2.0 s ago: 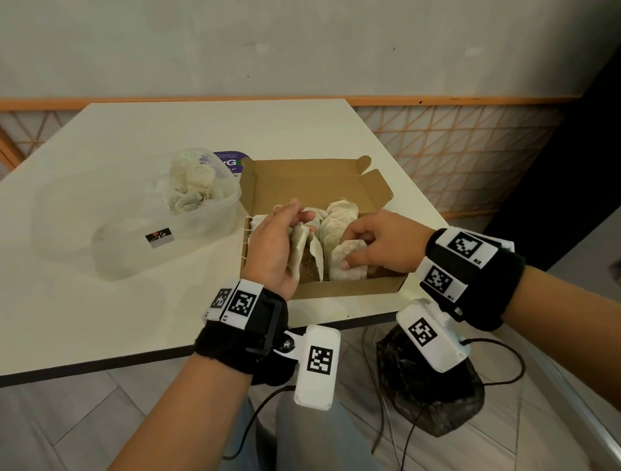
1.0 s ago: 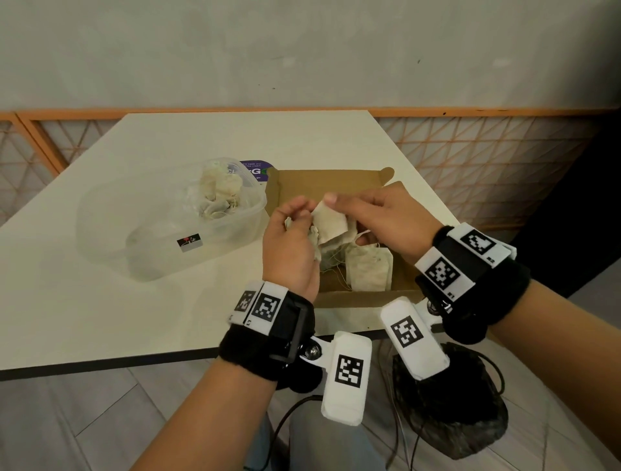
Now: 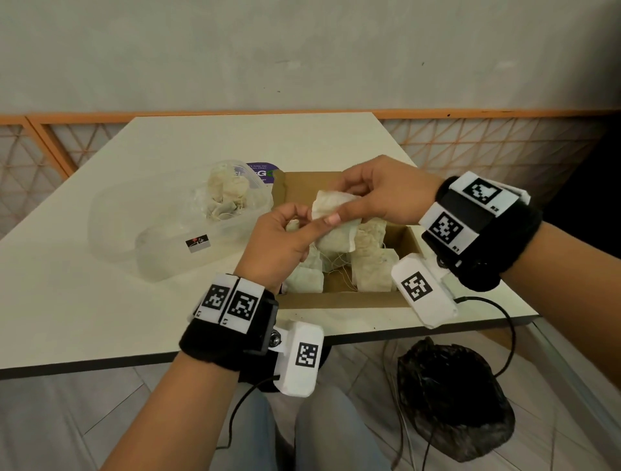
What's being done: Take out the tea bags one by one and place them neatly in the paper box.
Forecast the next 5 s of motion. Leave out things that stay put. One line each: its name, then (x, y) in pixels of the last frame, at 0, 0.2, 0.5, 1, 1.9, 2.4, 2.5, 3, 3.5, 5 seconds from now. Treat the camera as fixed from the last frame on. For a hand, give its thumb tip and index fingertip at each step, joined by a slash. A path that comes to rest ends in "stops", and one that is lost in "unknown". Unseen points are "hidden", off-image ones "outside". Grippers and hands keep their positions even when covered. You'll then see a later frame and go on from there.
white tea bag: (336, 221) (343, 235) (339, 263) (327, 247) stops
white tea bag: hidden hidden hidden hidden (322, 242) (326, 207) (342, 210) (356, 236) (337, 271) hidden
white tea bag: (305, 280) (305, 280) (305, 280) (305, 280) (305, 280) (305, 280) (305, 280) (306, 270) (295, 276) (290, 275)
left hand: (332, 215)/(315, 223) (295, 207)/(293, 218) (293, 216)/(293, 216) (292, 217)/(292, 218) (317, 212)/(324, 212) (320, 213)/(313, 211) (316, 222)/(304, 218) (296, 264)/(299, 258) (286, 267)/(293, 265) (278, 265)/(278, 235)
right hand: (327, 219)/(321, 203) (337, 229)/(336, 222) (331, 259)/(330, 252) (348, 226)/(338, 226) (322, 243)/(316, 227) (330, 217)/(326, 208) (348, 215)/(346, 208) (358, 231)/(352, 229) (335, 265)/(328, 260) (294, 271)/(306, 258)

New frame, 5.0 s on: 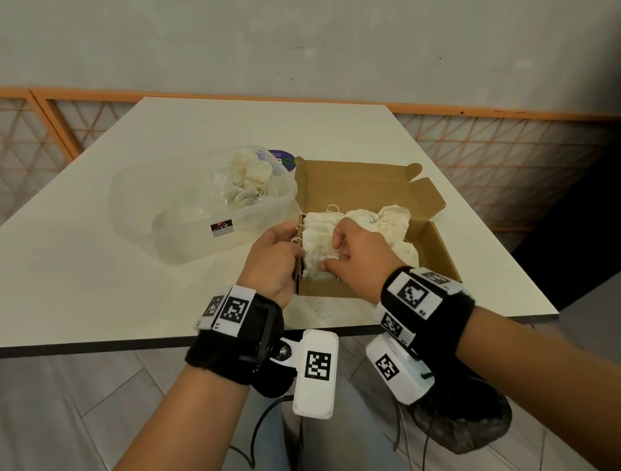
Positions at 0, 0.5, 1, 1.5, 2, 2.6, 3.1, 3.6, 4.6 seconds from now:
bunch of tea bags: (249, 179) (249, 179) (249, 179) (249, 179) (259, 187) (248, 166) (253, 161) (280, 145) (362, 218)
clear plastic bag: (243, 184) (243, 184) (243, 184) (243, 180) (234, 176) (216, 156) (214, 160) (208, 162) (216, 214)
left hand: (302, 253)/(302, 223) (307, 255)/(311, 223) (259, 140)/(265, 133) (235, 185)/(224, 187) (218, 166)/(217, 171) (233, 150)/(243, 170) (216, 145)/(237, 156) (212, 183)/(220, 161) (349, 159)/(389, 182)
right hand: (318, 261)/(331, 248) (317, 300)/(313, 275) (433, 262)/(424, 225) (372, 192)/(373, 162) (247, 200)/(262, 160) (224, 182)/(229, 156) (236, 180)/(233, 133) (259, 136)/(255, 122) (339, 213)/(328, 185)

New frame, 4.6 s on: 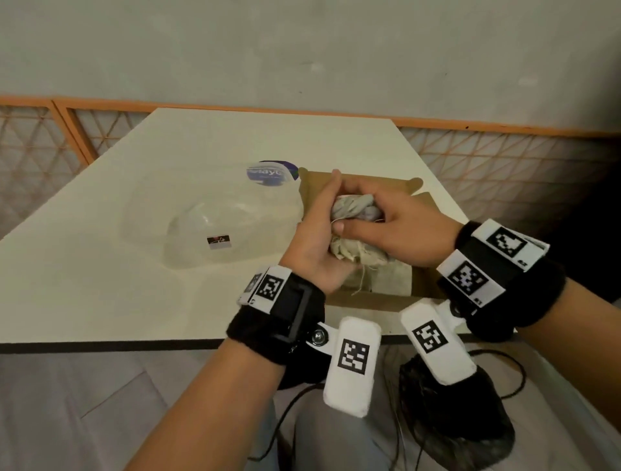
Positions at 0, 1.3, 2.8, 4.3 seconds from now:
bunch of tea bags: (355, 229) (356, 240) (346, 238) (346, 249)
white tea bag: hidden (380, 226) (408, 174) (385, 209)
left hand: (343, 172)/(381, 196) (369, 218)/(370, 217) (364, 217)/(362, 224) (360, 226)/(374, 226)
right hand: (332, 224)/(323, 197) (388, 235)/(390, 221) (406, 155)/(407, 146) (389, 220)/(381, 231)

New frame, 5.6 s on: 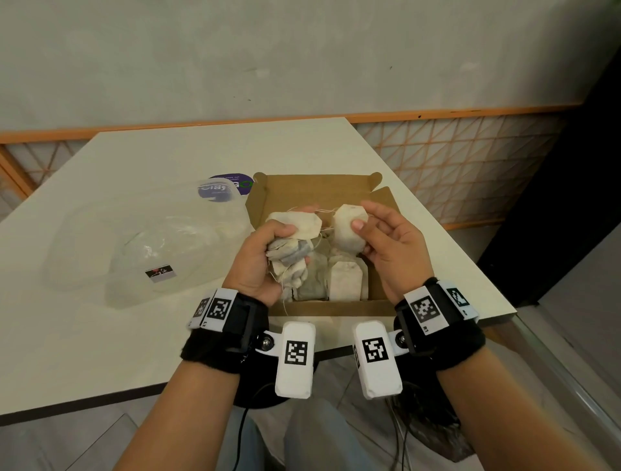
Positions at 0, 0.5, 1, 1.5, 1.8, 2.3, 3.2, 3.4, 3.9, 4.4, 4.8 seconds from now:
bunch of tea bags: (290, 253) (308, 265) (292, 254) (271, 242) (272, 241) (279, 243) (291, 254) (290, 252) (294, 255) (293, 258) (288, 261)
white tea bag: (349, 228) (341, 227) (366, 229) (377, 247) (374, 253) (371, 245) (363, 249) stops
white tea bag: hidden hidden hidden hidden hidden hidden (301, 209) (321, 197) (331, 205) (342, 212) (353, 219)
left hand: (299, 229)/(318, 220) (318, 247)/(342, 237) (301, 225)/(312, 219) (271, 215)/(283, 203) (272, 215)/(283, 203) (280, 214)/(291, 208) (283, 197)/(310, 218) (278, 202)/(301, 215) (281, 201)/(312, 216) (299, 217)/(305, 213) (297, 231)/(299, 211)
right hand: (350, 223)/(356, 207) (348, 212)/(352, 192) (364, 209)/(365, 204) (376, 229)/(376, 226) (373, 236)/(374, 232) (370, 227)/(372, 223) (312, 209)/(312, 206) (330, 187)/(333, 187) (302, 229)/(296, 222) (340, 182)/(330, 182) (353, 190)/(348, 193)

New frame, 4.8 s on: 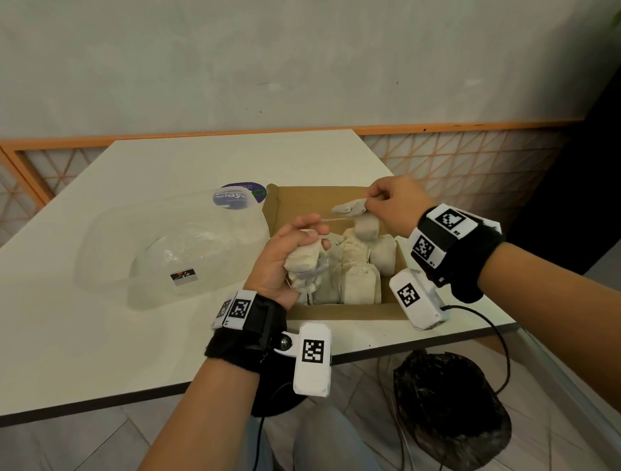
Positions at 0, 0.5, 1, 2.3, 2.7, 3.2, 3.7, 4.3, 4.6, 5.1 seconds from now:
bunch of tea bags: (308, 266) (309, 273) (315, 264) (311, 256) (311, 259) (312, 260) (298, 253) stops
white tea bag: (367, 227) (353, 241) hidden (348, 279) (336, 252) (349, 225) (358, 222) (392, 231) (385, 261) (378, 257)
left hand: (317, 238)/(320, 219) (325, 229)/(323, 221) (330, 229)/(332, 229) (324, 218)/(330, 233) (316, 220)/(335, 232) (319, 221)/(328, 231) (296, 212)/(303, 220) stops
right hand: (367, 199)/(362, 202) (346, 210)/(341, 212) (330, 223)/(320, 215) (344, 268)/(350, 265) (328, 237)/(328, 231) (343, 220)/(340, 198) (381, 206)/(355, 208) (390, 218)/(400, 220) (381, 250)/(375, 245) (380, 246)/(377, 236)

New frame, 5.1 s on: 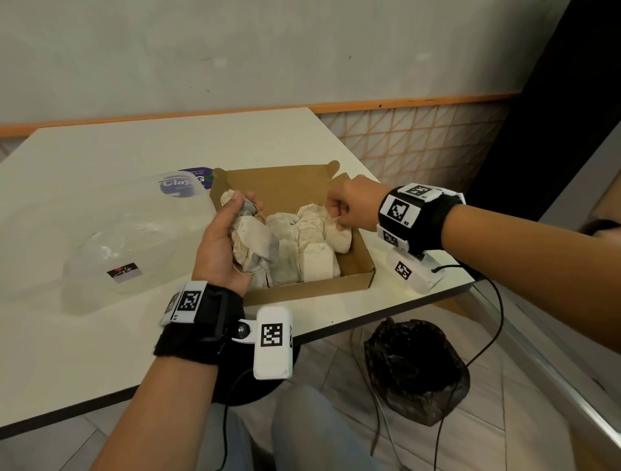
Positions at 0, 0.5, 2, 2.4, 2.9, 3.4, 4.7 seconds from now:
bunch of tea bags: (251, 238) (253, 238) (254, 233) (248, 234) (263, 239) (266, 246) (257, 240)
white tea bag: hidden hidden (268, 220) (294, 192) (300, 200) (296, 206) (292, 206)
left hand: (241, 193)/(251, 197) (241, 195)/(249, 198) (246, 200)/(257, 211) (230, 194)/(251, 205) (265, 199)/(281, 208) (272, 197)/(292, 208) (253, 205)/(261, 213)
right hand: (338, 223)/(334, 213) (340, 243)/(329, 248) (267, 221)/(264, 226) (309, 192)/(299, 193) (279, 207)/(287, 188) (287, 213)/(290, 210) (292, 204)/(286, 200)

